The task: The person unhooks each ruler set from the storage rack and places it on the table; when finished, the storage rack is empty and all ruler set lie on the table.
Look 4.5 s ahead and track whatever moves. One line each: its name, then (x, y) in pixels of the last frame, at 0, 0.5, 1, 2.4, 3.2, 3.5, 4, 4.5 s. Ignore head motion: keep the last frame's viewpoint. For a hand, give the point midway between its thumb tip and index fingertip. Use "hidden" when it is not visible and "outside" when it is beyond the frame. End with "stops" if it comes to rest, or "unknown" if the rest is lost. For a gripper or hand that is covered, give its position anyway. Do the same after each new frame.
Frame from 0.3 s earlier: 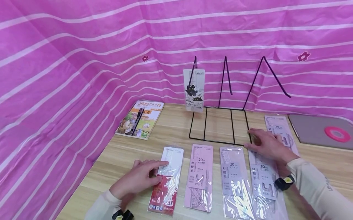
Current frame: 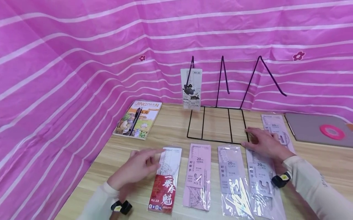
white ruler set pack with black cats: (191, 89) (191, 89) (191, 89) (189, 95) (179, 113) (177, 121) (161, 122) (163, 111)
left hand: (161, 158) (170, 123) (178, 116) (182, 101) (171, 117) (168, 125) (152, 127) (156, 113)

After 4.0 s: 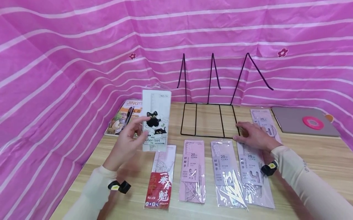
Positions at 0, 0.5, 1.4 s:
white ruler set pack with black cats: (156, 120) (157, 109) (166, 118)
left hand: (147, 125) (149, 111) (163, 116)

